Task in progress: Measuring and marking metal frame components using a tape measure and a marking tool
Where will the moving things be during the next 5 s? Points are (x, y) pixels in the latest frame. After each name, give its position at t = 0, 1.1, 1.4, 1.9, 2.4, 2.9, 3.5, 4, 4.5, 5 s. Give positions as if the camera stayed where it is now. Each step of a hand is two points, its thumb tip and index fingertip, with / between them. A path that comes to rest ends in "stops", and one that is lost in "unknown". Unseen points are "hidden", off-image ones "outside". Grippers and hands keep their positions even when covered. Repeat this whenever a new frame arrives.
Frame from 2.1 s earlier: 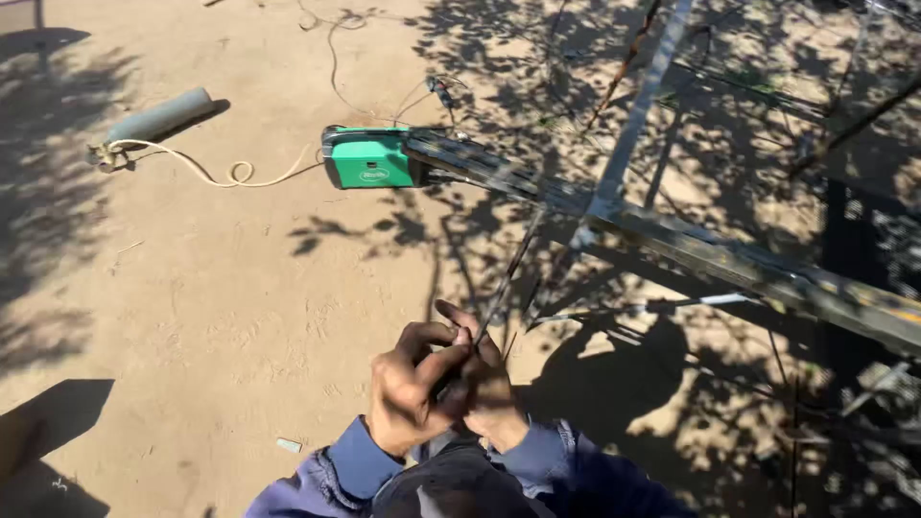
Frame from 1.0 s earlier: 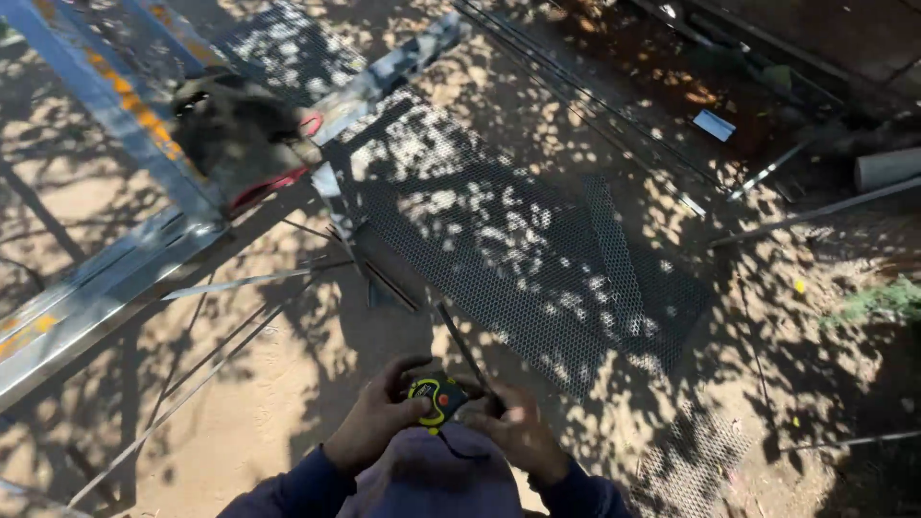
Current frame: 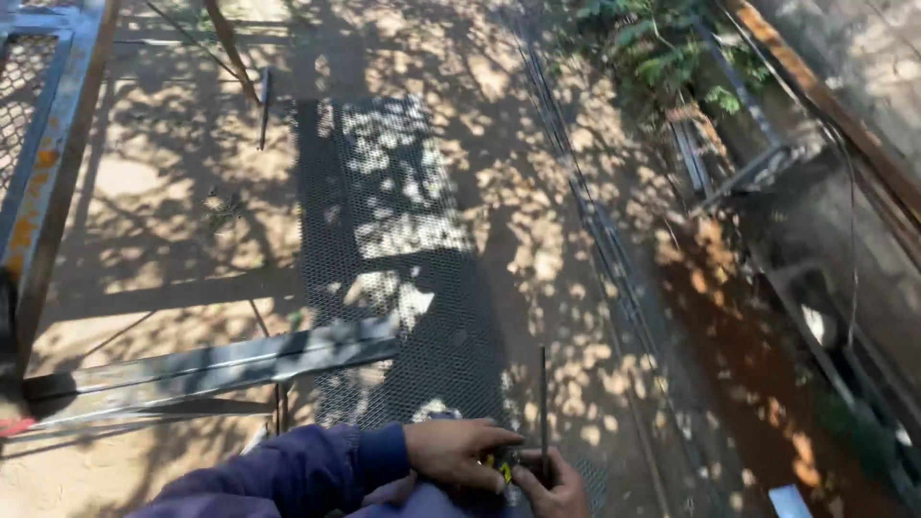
yellow and black tape measure: (497, 468) (366, 157) (310, 81) (217, 20) outside outside outside (81, 33) (83, 48) (114, 43)
thin pointed metal scribing rod: (544, 414) outside outside outside outside outside outside outside outside outside
left hand: (501, 486)/(522, 437) (362, 107)/(369, 115) (295, 44)/(301, 53) outside outside outside outside (83, 26)/(79, 35) (83, 44)/(76, 52) (91, 27)/(103, 44)
right hand: (518, 468)/(519, 457) (440, 11)/(440, 15) outside outside outside outside outside outside outside outside

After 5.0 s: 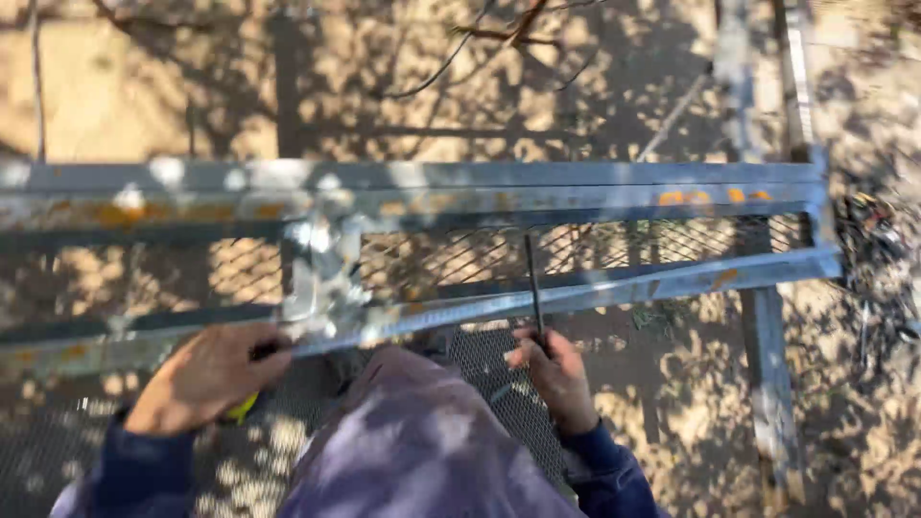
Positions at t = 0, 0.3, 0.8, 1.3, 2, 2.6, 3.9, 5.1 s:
yellow and black tape measure: (247, 400) (292, 385) (373, 322) (472, 246) (508, 197) (498, 176) (233, 179) (229, 151)
thin pointed metal scribing rod: (535, 295) (603, 291) (614, 244) (640, 237) (644, 243) (606, 253) (560, 296) (490, 138)
left hand: (286, 356)/(291, 351) (265, 374)/(283, 377) (360, 301)/(357, 306) (504, 226)/(498, 239) (539, 176)/(532, 194) (530, 161)/(513, 171) (253, 153)/(230, 150) (246, 152)/(214, 149)
right hand: (527, 341)/(518, 333) (575, 310)/(569, 314) (594, 285)/(583, 271) (630, 278)/(619, 261) (640, 280)/(620, 270) (585, 290)/(564, 282) (564, 296)/(505, 332) (351, 151)/(360, 148)

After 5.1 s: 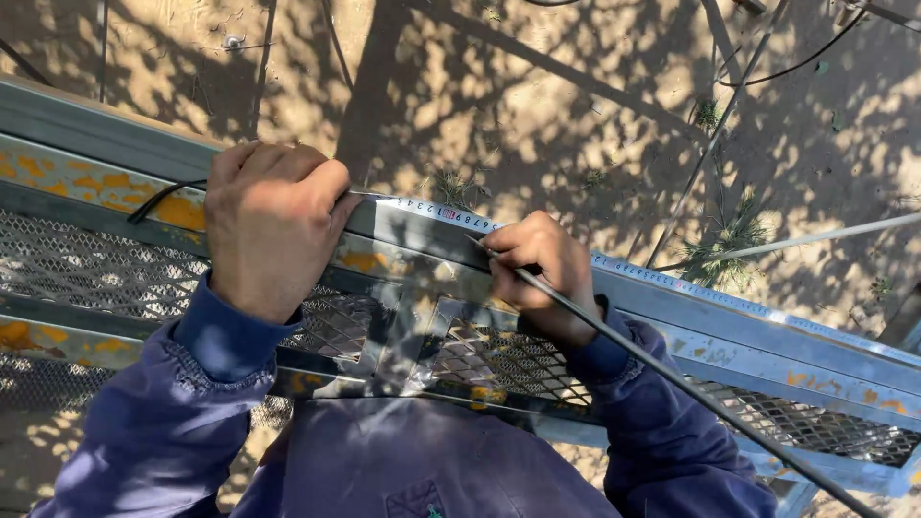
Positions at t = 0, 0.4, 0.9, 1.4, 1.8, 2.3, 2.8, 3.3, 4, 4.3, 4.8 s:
yellow and black tape measure: (345, 199) (346, 195) (344, 196) (345, 196) (344, 194) (342, 199) (268, 388) (270, 494) outside outside outside
thin pointed metal scribing rod: (676, 381) (663, 357) (658, 354) (656, 354) (656, 352) (665, 364) outside outside outside outside outside
left hand: (364, 197)/(329, 200) (368, 202)/(330, 194) (365, 199)/(331, 194) (359, 199)/(332, 191) (364, 198)/(328, 197) (370, 196)/(329, 195) (355, 367)/(347, 342) (331, 478)/(326, 466) outside outside outside
right hand: (491, 261)/(503, 264) (497, 250)/(512, 259) (492, 262)/(507, 262) (491, 258)/(506, 260) (490, 256)/(503, 260) (493, 256)/(505, 262) (489, 475)/(501, 487) outside outside outside outside

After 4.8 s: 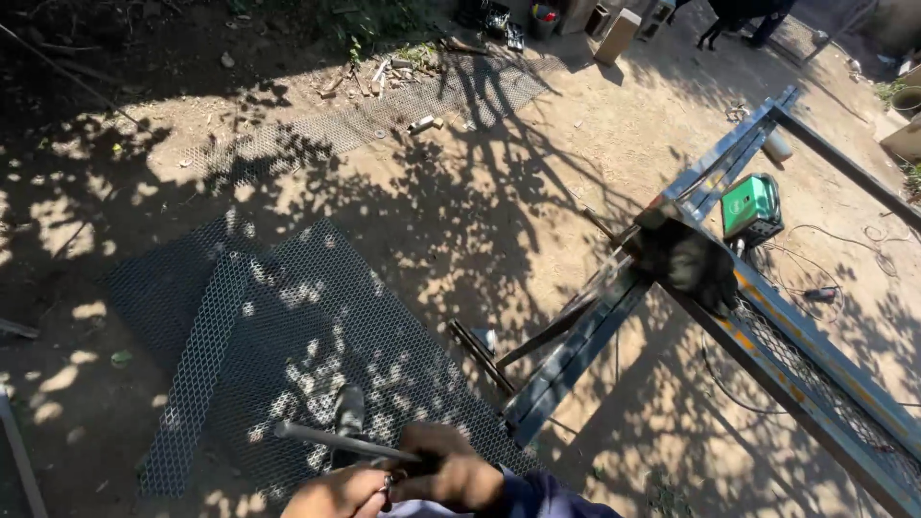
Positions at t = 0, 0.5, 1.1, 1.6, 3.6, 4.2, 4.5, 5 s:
yellow and black tape measure: (386, 494) (395, 275) (402, 122) (509, 61) (838, 72) (881, 139) outside outside
thin pointed metal scribing rod: (360, 448) (289, 170) (511, 46) (595, 57) (843, 61) (870, 149) (895, 172) outside
left hand: (384, 500)/(401, 464) (339, 237)/(339, 248) (399, 121)/(403, 124) (513, 56)/(503, 64) (871, 59)/(872, 57) outside outside outside
right hand: (391, 496)/(414, 469) (334, 221)/(341, 220) (466, 49)/(446, 64) (556, 31)/(543, 40) (851, 68)/(846, 72) (879, 154)/(872, 156) (897, 176)/(895, 177) unknown

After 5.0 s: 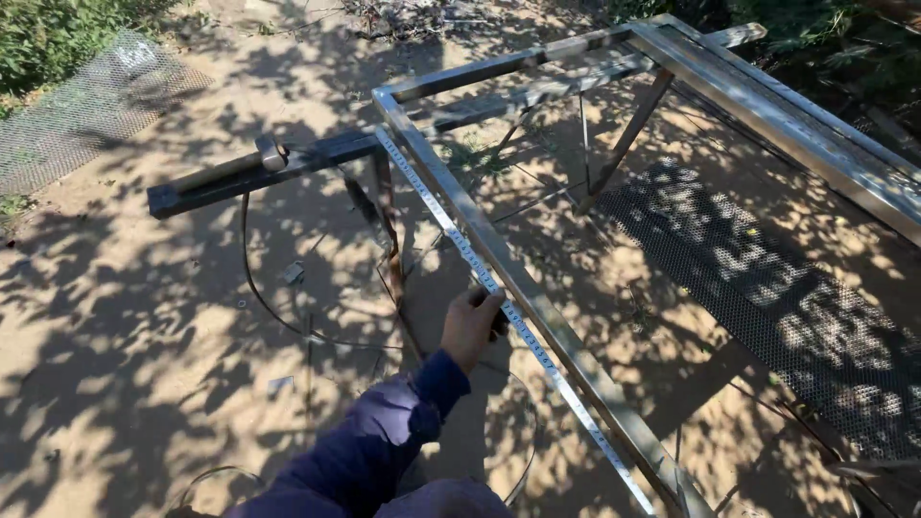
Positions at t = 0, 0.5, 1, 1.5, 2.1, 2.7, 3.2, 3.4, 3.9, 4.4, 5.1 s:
yellow and black tape measure: (640, 504) (564, 365) (540, 326) (616, 413) (648, 477) (704, 507) outside (690, 510) outside outside outside
thin pointed metal scribing rod: outside (598, 401) (553, 365) (590, 465) outside outside outside outside outside outside outside
left hand: (502, 293)/(504, 313) (452, 184)/(453, 199) (445, 188)/(440, 201) (530, 299)/(526, 291) (619, 460)/(618, 461) (650, 493)/(669, 489) outside outside outside outside outside

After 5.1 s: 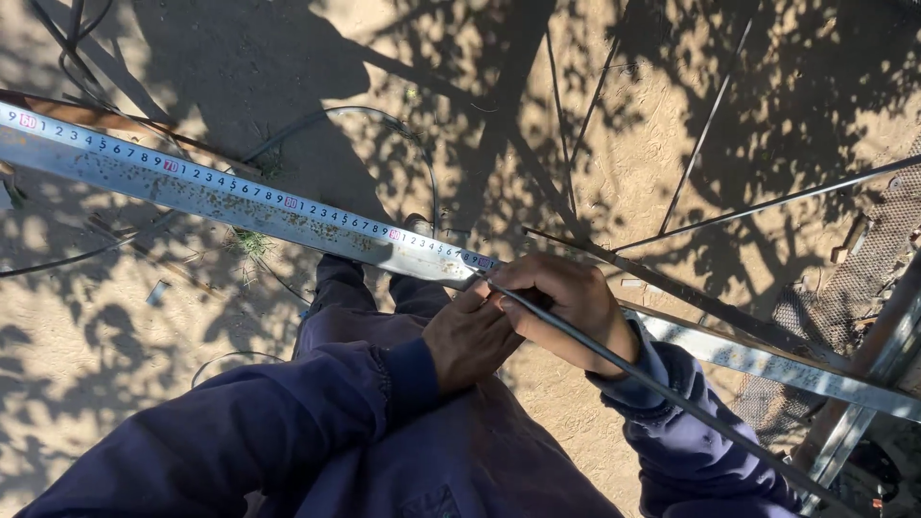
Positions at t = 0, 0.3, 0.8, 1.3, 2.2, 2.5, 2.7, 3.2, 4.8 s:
yellow and black tape measure: (535, 302) (529, 303) (529, 303) (526, 306) (576, 329) (604, 348) (554, 375) (176, 355) hidden
thin pointed metal scribing rod: (669, 394) (663, 390) (654, 388) (640, 388) (605, 405) (660, 455) (598, 433) (240, 409) outside
left hand: (514, 321)/(526, 299) (521, 316)/(530, 295) (524, 322)/(535, 301) (519, 321)/(533, 301) (524, 316)/(551, 294) (321, 247)/(306, 254) (232, 299)/(232, 329) (72, 355)/(81, 346) outside
right hand: (499, 297)/(500, 283) (502, 282)/(499, 289) (497, 281)/(498, 286) (497, 285)/(496, 287) (559, 353)/(594, 319) (566, 376)/(609, 348) (520, 387)/(554, 366) (206, 404)/(181, 377) outside

